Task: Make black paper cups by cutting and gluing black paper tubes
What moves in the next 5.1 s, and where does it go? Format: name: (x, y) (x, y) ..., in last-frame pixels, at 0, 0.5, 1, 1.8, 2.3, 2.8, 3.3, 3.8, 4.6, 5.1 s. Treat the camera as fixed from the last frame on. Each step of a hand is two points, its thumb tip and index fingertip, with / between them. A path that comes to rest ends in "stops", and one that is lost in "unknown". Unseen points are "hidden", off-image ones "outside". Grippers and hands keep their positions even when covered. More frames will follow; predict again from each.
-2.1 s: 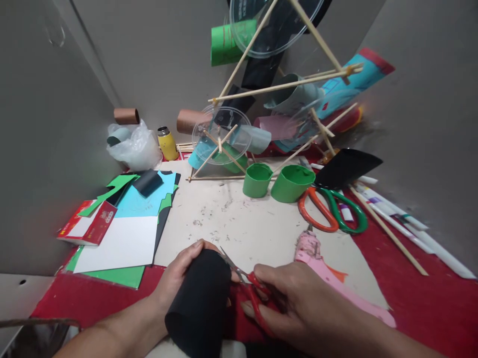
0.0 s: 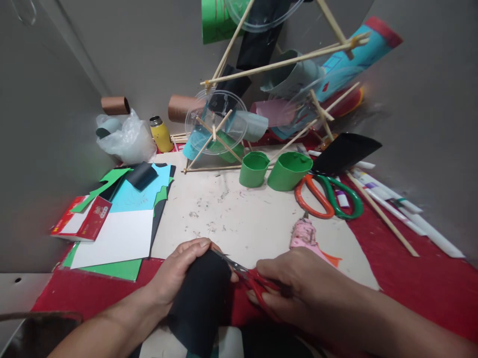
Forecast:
black paper cup: (199, 299) (201, 300) (201, 303) (201, 303) (202, 303) (202, 304) (204, 306) (203, 307) (205, 308) (206, 310)
small red-handled scissors: (246, 274) (253, 269) (251, 274) (250, 275) (251, 276) (253, 276) (254, 278) (259, 275) (255, 277) (256, 278)
left hand: (213, 241)/(222, 262) (210, 238)/(229, 265) (213, 239)/(224, 261) (215, 239)/(223, 261) (218, 241)/(225, 262) (217, 242)/(227, 267) (218, 244)/(231, 271) (216, 242)/(229, 268) (217, 240)/(234, 270) (219, 243)/(234, 271)
right hand: (265, 290)/(282, 298) (262, 284)/(289, 293) (264, 294)/(276, 299) (271, 297)/(279, 302) (275, 296)/(284, 302) (276, 290)/(289, 299) (280, 296)/(293, 302) (281, 290)/(298, 300) (281, 293)/(297, 300) (284, 298)/(294, 304)

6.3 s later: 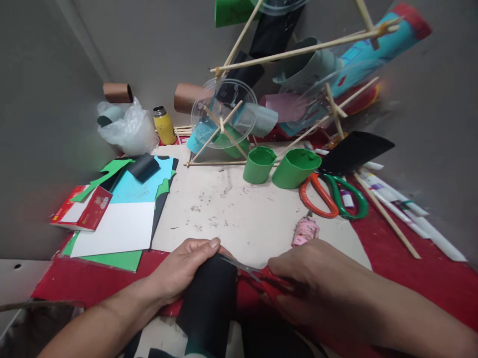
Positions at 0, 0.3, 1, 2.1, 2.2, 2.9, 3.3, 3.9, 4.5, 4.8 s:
black paper cup: (208, 303) (210, 304) (195, 268) (198, 244) (198, 244) (187, 265) (189, 274) (197, 279) stops
small red-handled scissors: (256, 273) (256, 273) (261, 251) (247, 278) (247, 278) (254, 296) (251, 265) stops
left hand: (222, 237)/(240, 265) (222, 238)/(242, 264) (201, 218)/(221, 236) (192, 213)/(212, 219) (194, 214)/(215, 222) (197, 225)/(214, 229) (195, 230)/(210, 237) stops
right hand: (286, 296)/(295, 299) (283, 292)/(295, 300) (269, 262)/(292, 281) (264, 291)/(277, 299) (263, 290)/(277, 299) (272, 308)/(284, 314) (260, 284)/(286, 288) (262, 282)/(280, 288) stops

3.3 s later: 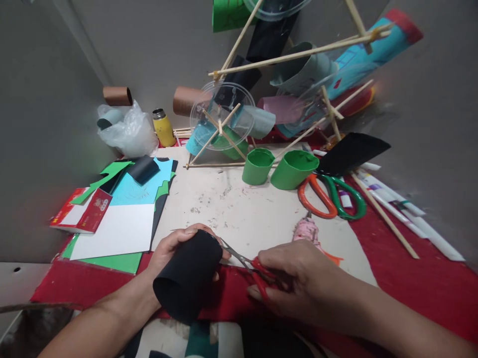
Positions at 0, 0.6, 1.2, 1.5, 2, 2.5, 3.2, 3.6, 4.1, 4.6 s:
black paper cup: (188, 275) (196, 280) (196, 279) (194, 278) (194, 278) (198, 282) (198, 281) (199, 285) (200, 287) (203, 292)
left hand: (194, 232)/(210, 239) (196, 235)/(215, 241) (196, 233)/(214, 241) (195, 233)/(212, 240) (196, 233)/(212, 242) (198, 236)/(215, 244) (199, 237)/(213, 244) (201, 240)/(216, 248) (202, 240)/(217, 246) (210, 245)/(219, 249)
right hand: (260, 285)/(285, 289) (262, 284)/(280, 289) (261, 282)/(284, 288) (261, 281)/(282, 288) (257, 292)/(285, 296) (261, 286)/(275, 291) (265, 281)/(288, 289) (266, 289)/(286, 296) (271, 283)/(293, 292) (269, 288)/(286, 296)

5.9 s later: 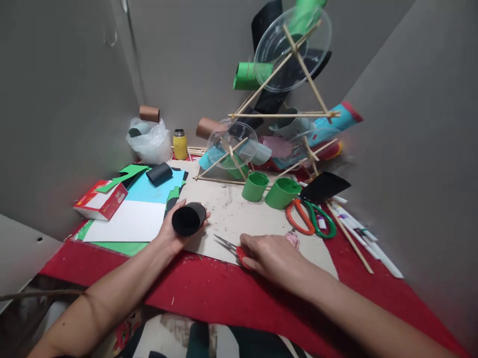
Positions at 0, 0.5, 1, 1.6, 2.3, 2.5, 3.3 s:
black paper cup: (189, 219) (192, 207) (193, 211) (227, 206) (318, 194) (279, 206) (233, 186)
left hand: (186, 202)/(197, 204) (183, 202)/(190, 198) (185, 202)/(193, 204) (205, 209)/(219, 212) (212, 219)/(222, 220) (212, 218)/(220, 220) (211, 217)/(218, 218)
right hand: (248, 254)/(252, 257) (212, 232)/(210, 203) (189, 220)/(178, 194) (237, 216)/(236, 204) (329, 196)/(331, 194) (289, 205)/(291, 204) (231, 185)/(233, 178)

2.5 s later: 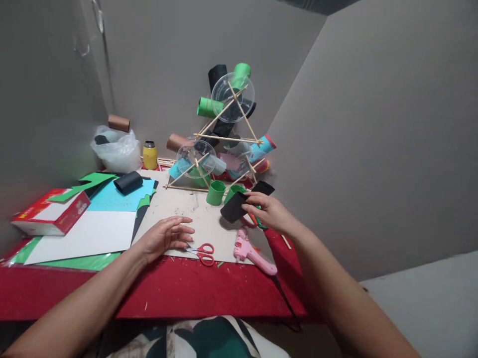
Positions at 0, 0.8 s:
black paper cup: (235, 207) (200, 193)
right hand: (241, 206)/(242, 205) (199, 192)/(200, 187)

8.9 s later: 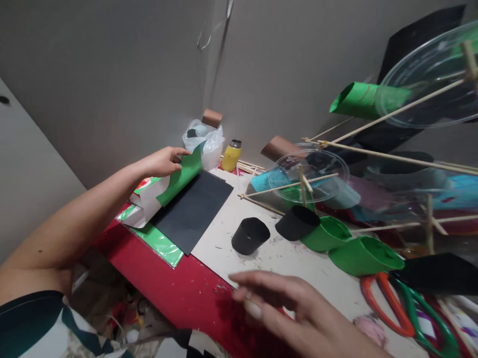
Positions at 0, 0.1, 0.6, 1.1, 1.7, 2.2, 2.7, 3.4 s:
stack of white, blue and green paper sheets: (170, 185) (170, 183) (168, 177) (169, 177) (175, 179) (169, 189) (189, 191) (172, 176)
black paper sheet: (194, 210) (194, 210) (194, 210) (194, 210) (192, 202) (194, 209) (196, 207) (182, 175)
left hand: (181, 170)/(191, 157) (178, 168)/(189, 155) (173, 161)/(190, 149) (178, 162)/(189, 150) (186, 171)/(194, 164) (187, 179)/(193, 168) (186, 228)/(188, 186) (158, 195)/(146, 206)
right hand: (248, 302)/(233, 281) (213, 261)/(207, 244) (210, 234)/(217, 229) (206, 230)/(211, 224) (200, 218)/(204, 208) (193, 197)/(190, 200) (194, 188)/(192, 189) (204, 231)/(207, 227)

